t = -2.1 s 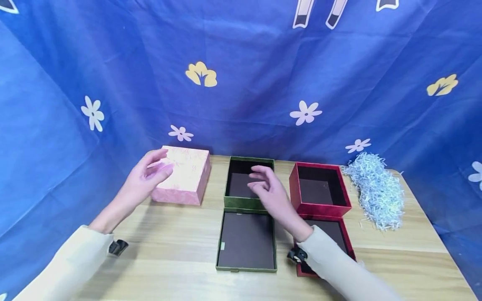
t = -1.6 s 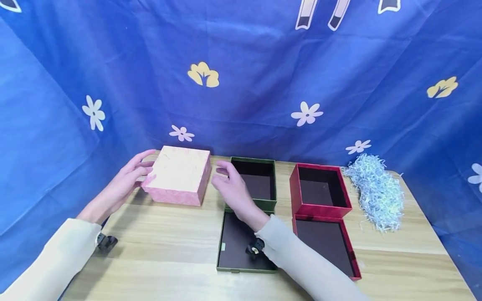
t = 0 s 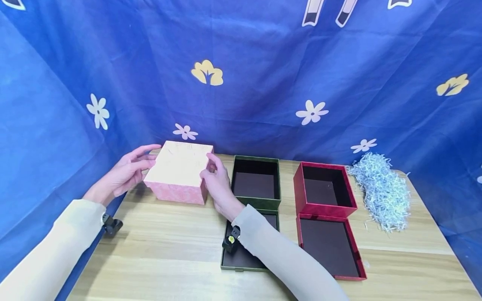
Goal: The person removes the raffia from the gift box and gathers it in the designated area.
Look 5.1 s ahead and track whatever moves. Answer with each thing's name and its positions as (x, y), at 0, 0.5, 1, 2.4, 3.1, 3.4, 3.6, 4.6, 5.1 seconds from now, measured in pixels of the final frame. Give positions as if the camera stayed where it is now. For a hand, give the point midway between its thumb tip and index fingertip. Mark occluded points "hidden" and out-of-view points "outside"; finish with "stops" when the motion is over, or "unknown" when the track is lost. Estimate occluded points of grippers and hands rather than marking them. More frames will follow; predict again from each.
pink gift box lid: (179, 165) (175, 164) (172, 171) (159, 221) (166, 231) stops
left hand: (144, 155) (135, 159) (126, 173) (118, 210) (121, 229) (126, 231) (127, 229) (129, 181) (150, 165)
right hand: (190, 164) (190, 164) (189, 173) (183, 219) (178, 235) (179, 234) (179, 234) (179, 208) (168, 157)

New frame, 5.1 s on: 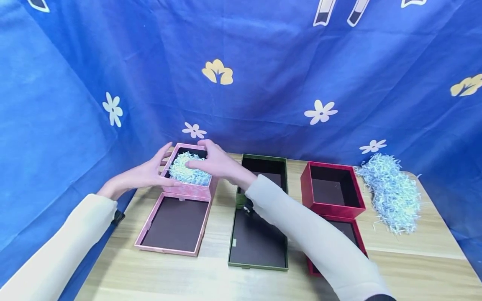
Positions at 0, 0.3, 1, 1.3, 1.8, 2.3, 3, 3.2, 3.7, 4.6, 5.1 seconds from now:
bunch of light blue raffia: (188, 171) (188, 171) (186, 171) (185, 171) (184, 172) (186, 166) (195, 149) (205, 141) (258, 135) (354, 157) (411, 194)
right hand: (179, 153) (172, 152) (165, 166) (164, 170) (163, 175) (169, 159) (180, 131) (191, 124) (241, 118) (343, 140) (405, 171)

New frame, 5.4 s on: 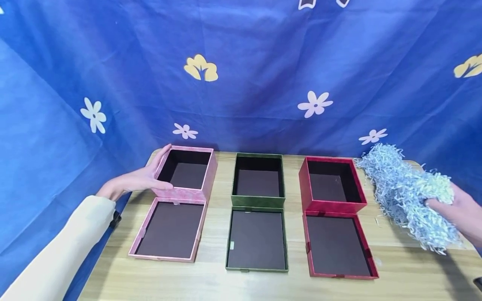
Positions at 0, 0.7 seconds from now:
bunch of light blue raffia: (416, 197) (416, 218)

